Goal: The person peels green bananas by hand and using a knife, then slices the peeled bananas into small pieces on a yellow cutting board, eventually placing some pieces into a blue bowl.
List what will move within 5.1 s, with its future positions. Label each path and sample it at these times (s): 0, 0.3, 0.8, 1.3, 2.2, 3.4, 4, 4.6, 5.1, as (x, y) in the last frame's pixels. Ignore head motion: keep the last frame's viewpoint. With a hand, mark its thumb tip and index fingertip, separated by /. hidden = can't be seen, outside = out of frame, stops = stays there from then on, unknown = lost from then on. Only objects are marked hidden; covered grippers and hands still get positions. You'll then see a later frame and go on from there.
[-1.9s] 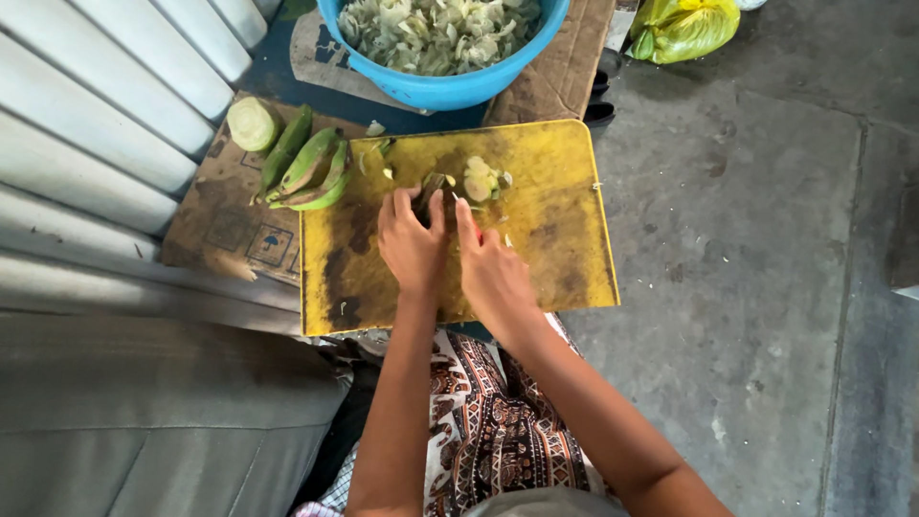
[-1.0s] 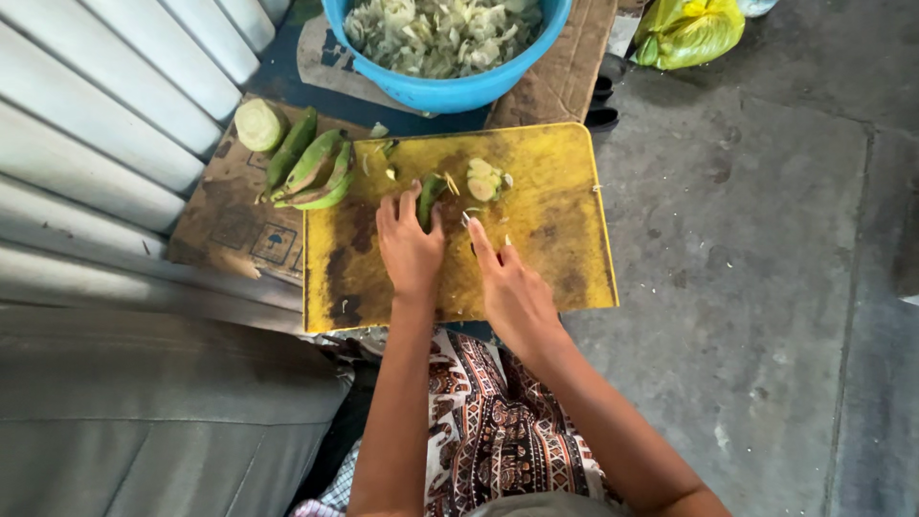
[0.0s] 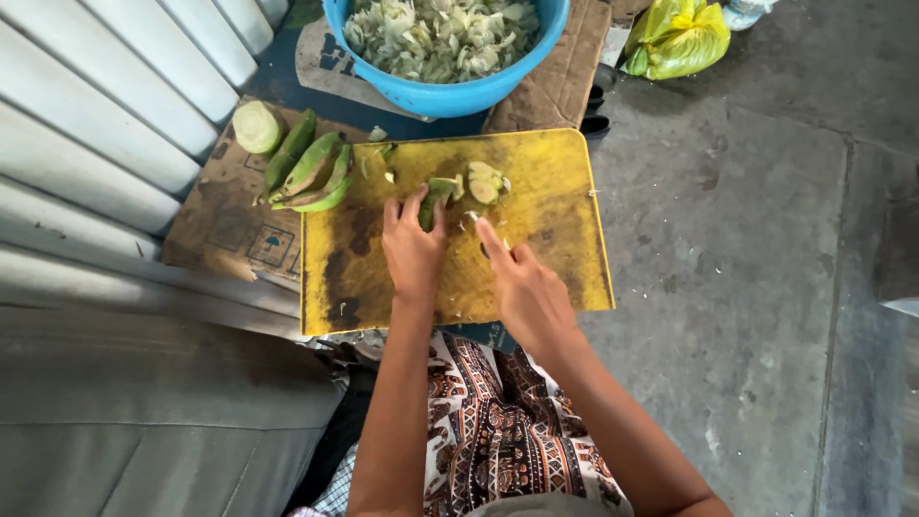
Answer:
small kitchen knife: (472, 217) (463, 212) (469, 209) (459, 185) (454, 188) (473, 216) (462, 199) (462, 212) (469, 221)
right hand: (508, 275)/(486, 221) (490, 267)/(470, 212) (494, 261)/(483, 212) (481, 233)/(468, 187) (481, 230)/(461, 186) (497, 265)/(483, 214) (495, 256)/(472, 204) (490, 272)/(470, 211) (501, 280)/(480, 222)

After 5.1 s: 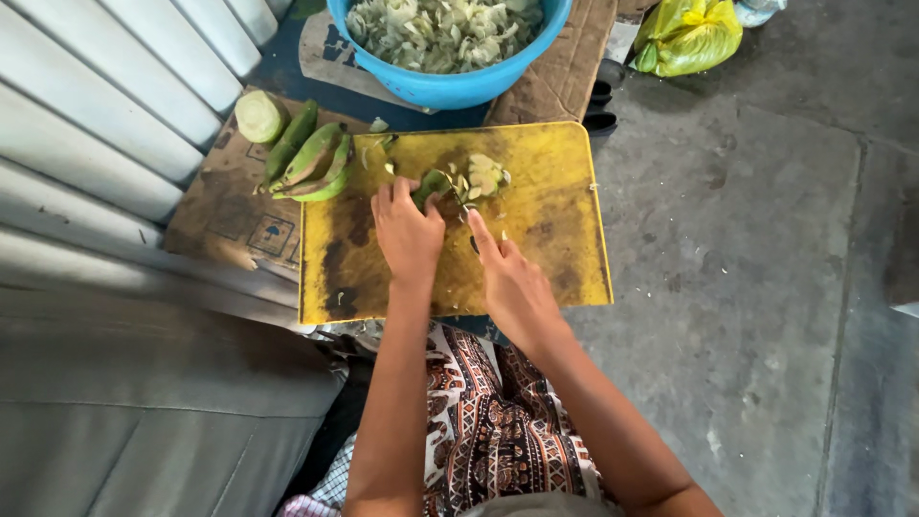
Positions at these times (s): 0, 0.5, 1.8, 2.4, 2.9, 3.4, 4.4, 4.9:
small kitchen knife: (465, 208) (468, 206) (463, 198) (466, 205) (451, 183) (460, 202) stops
right hand: (497, 268)/(476, 209) (496, 260)/(479, 207) (489, 255)/(473, 201) (492, 261)/(480, 210) (481, 239)/(462, 188) (487, 257)/(474, 205) (498, 268)/(476, 208) (493, 257)/(480, 207)

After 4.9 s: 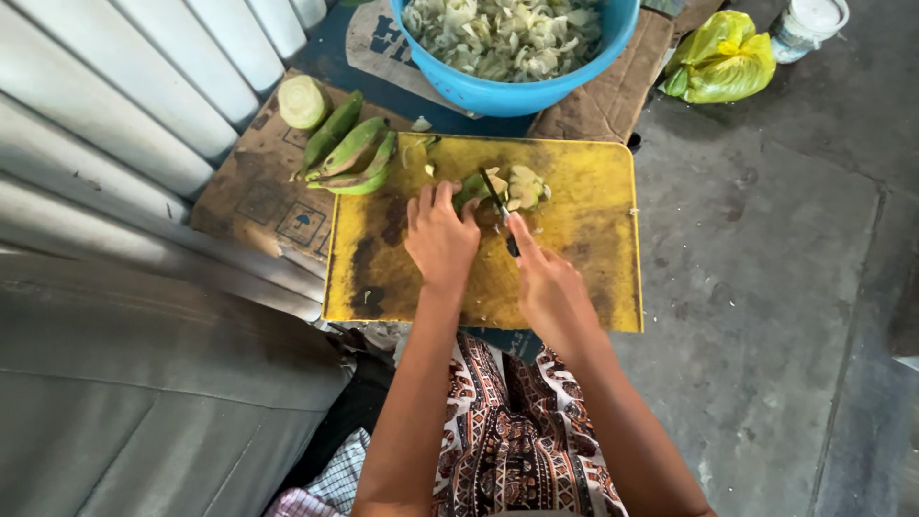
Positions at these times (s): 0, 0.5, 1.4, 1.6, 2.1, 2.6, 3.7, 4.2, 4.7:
small kitchen knife: (503, 210) (500, 210) (492, 197) (506, 223) (506, 219) (496, 201) (491, 199) (508, 217) (488, 194)
right hand: (525, 271)/(516, 219) (520, 265)/(515, 210) (519, 260)/(506, 191) (524, 277)/(521, 228) (532, 280)/(524, 227) (517, 257)/(509, 208) (521, 269)/(507, 208) (531, 283)/(523, 221) (517, 262)/(503, 200)

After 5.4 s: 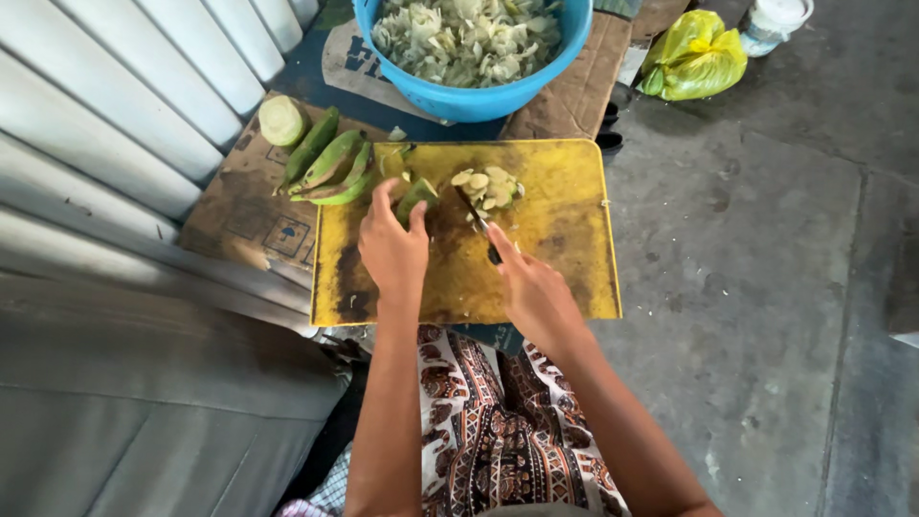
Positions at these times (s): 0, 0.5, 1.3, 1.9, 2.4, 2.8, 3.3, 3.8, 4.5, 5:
small kitchen knife: (480, 220) (502, 209) (507, 195) (501, 223) (480, 203) (492, 217) (483, 217) (488, 211) (475, 195) (488, 222)
green banana with a cut end: (416, 200) (421, 198) (444, 219) (466, 200) (463, 197) (459, 199) stops
left hand: (424, 204)/(400, 186) (425, 202)/(411, 191) (443, 214)/(427, 192) (460, 211)/(458, 186) (454, 213)/(452, 186) (457, 210)/(448, 187) (459, 212)/(449, 188) (457, 206)/(445, 188) (457, 209)/(444, 190) (451, 211)/(445, 192)
right hand: (501, 265)/(492, 215) (522, 258)/(517, 211) (525, 248)/(518, 203) (523, 278)/(514, 227) (505, 259)/(487, 201) (520, 276)/(502, 215) (517, 277)/(494, 220) (518, 275)/(497, 215) (496, 258)/(484, 196) (509, 276)/(500, 223)

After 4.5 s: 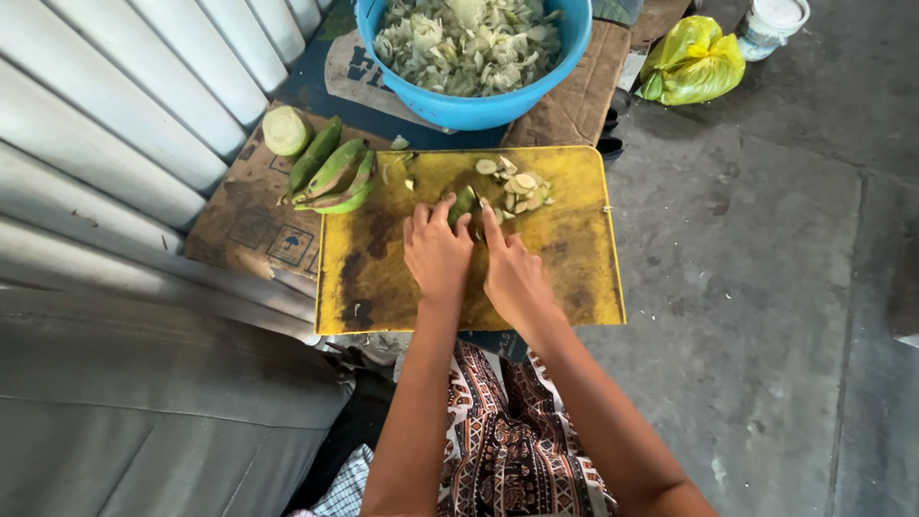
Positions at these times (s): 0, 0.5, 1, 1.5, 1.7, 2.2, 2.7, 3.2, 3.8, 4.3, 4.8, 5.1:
small kitchen knife: (481, 203) (494, 229) (493, 223) (498, 224) (484, 211) (507, 235) (491, 216) (507, 233) (490, 208) (513, 220) (487, 213) (506, 235)
right hand: (502, 264)/(490, 204) (515, 283)/(506, 230) (523, 287)/(506, 220) (522, 277)/(512, 229) (519, 267)/(497, 215) (530, 285)/(519, 242) (526, 271)/(500, 217) (539, 285)/(518, 237) (526, 271)/(503, 209) (536, 273)/(523, 220) (517, 281)/(499, 218) (531, 284)/(516, 233)

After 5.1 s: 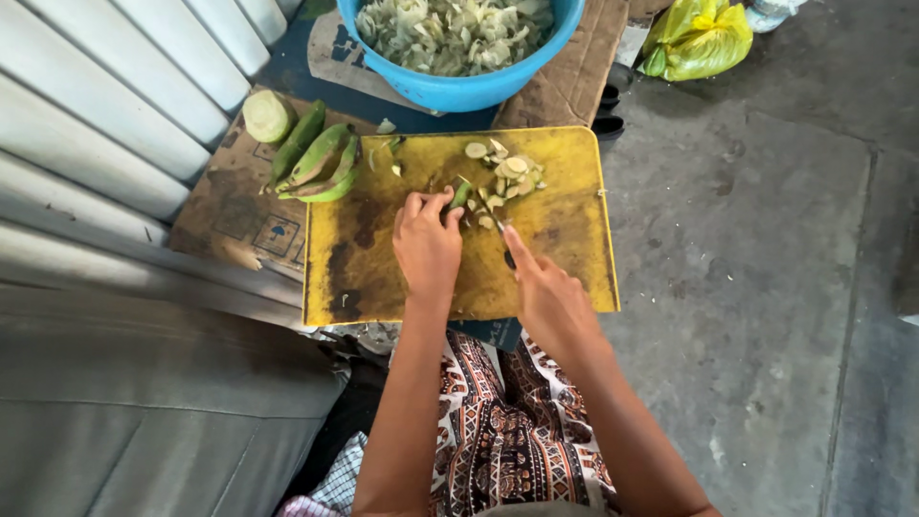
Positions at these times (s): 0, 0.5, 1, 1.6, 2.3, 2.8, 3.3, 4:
small kitchen knife: (498, 224) (481, 205) (482, 217) (489, 219) (488, 216) (468, 192) (490, 211) (485, 220)
right hand: (524, 274)/(509, 222) (507, 268)/(489, 203) (518, 282)/(493, 218) (515, 276)/(500, 221) (515, 266)/(503, 218) (492, 248)/(477, 186) (518, 270)/(502, 206) (517, 277)/(496, 215)

